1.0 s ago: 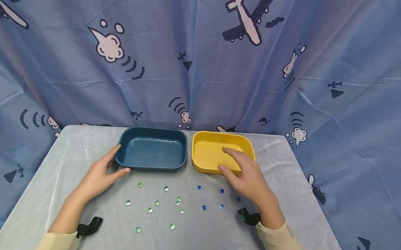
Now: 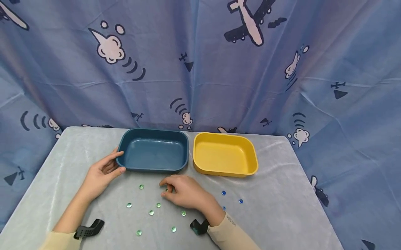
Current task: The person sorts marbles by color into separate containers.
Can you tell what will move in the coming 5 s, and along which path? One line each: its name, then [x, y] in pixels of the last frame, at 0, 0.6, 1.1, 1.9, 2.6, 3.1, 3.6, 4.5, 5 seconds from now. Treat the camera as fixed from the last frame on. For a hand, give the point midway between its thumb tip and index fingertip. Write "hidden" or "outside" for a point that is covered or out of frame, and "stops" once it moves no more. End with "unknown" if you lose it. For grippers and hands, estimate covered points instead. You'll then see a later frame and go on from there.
pale green glass marble: [167, 190] [165, 190] [161, 190] [173, 167] [175, 161] [166, 168] stops
right hand: [167, 191] [169, 191] [166, 191] [178, 168] [182, 161] [181, 161] [178, 164] [160, 193] [160, 203]

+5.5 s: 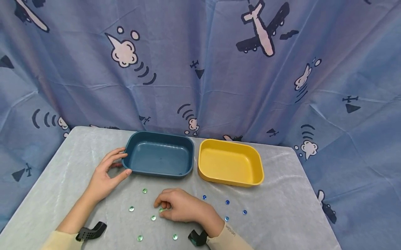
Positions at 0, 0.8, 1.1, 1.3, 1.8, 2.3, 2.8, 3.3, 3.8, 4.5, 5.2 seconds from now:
green glass marble: [161, 210] [159, 206] [158, 203] [159, 194] [173, 166] [180, 157] [180, 156] [164, 171] stops
right hand: [165, 211] [164, 209] [162, 205] [164, 196] [177, 167] [185, 157] [185, 156] [184, 157] [170, 166] [151, 184] [147, 194]

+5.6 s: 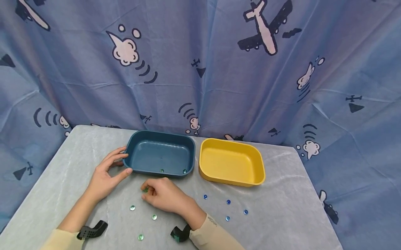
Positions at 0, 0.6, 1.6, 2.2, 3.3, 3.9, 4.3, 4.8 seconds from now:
green glass marble: [146, 190] [146, 190] [146, 192] [144, 190] [174, 162] [184, 156] [186, 176] [186, 176]
right hand: [148, 193] [150, 191] [150, 194] [146, 193] [176, 163] [184, 156] stops

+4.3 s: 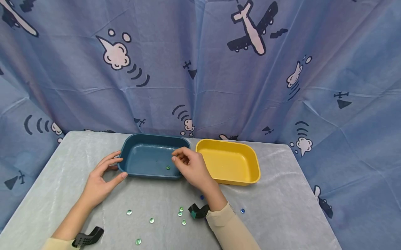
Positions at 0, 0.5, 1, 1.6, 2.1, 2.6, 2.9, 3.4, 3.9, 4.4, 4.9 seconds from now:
green glass marble: [181, 209] [181, 209] [181, 209] [181, 209] [181, 209] [181, 209] [182, 209] [182, 208] [181, 204] [172, 195] [166, 183]
right hand: [179, 157] [179, 159] [183, 173] [185, 195] [186, 204] [188, 208] [188, 210] [188, 209] [186, 204] [179, 195] [175, 182]

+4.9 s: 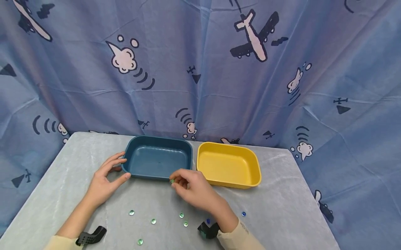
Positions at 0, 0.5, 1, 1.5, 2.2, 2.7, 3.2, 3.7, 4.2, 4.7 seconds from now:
green glass marble: [172, 181] [174, 165] [175, 154] [175, 155] [147, 160] stops
right hand: [178, 183] [179, 166] [180, 157] [180, 157] [178, 159] [170, 163] [151, 180] [139, 193] [133, 205] [135, 209]

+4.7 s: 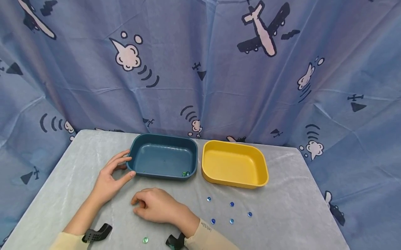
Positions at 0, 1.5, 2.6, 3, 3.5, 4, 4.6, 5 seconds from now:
pale green glass marble: hidden [135, 209] [149, 180] [162, 169] [174, 160] [180, 156] [168, 162] [168, 162]
right hand: [140, 208] [141, 210] [153, 183] [166, 170] [177, 162] [183, 158] [186, 157] [187, 157]

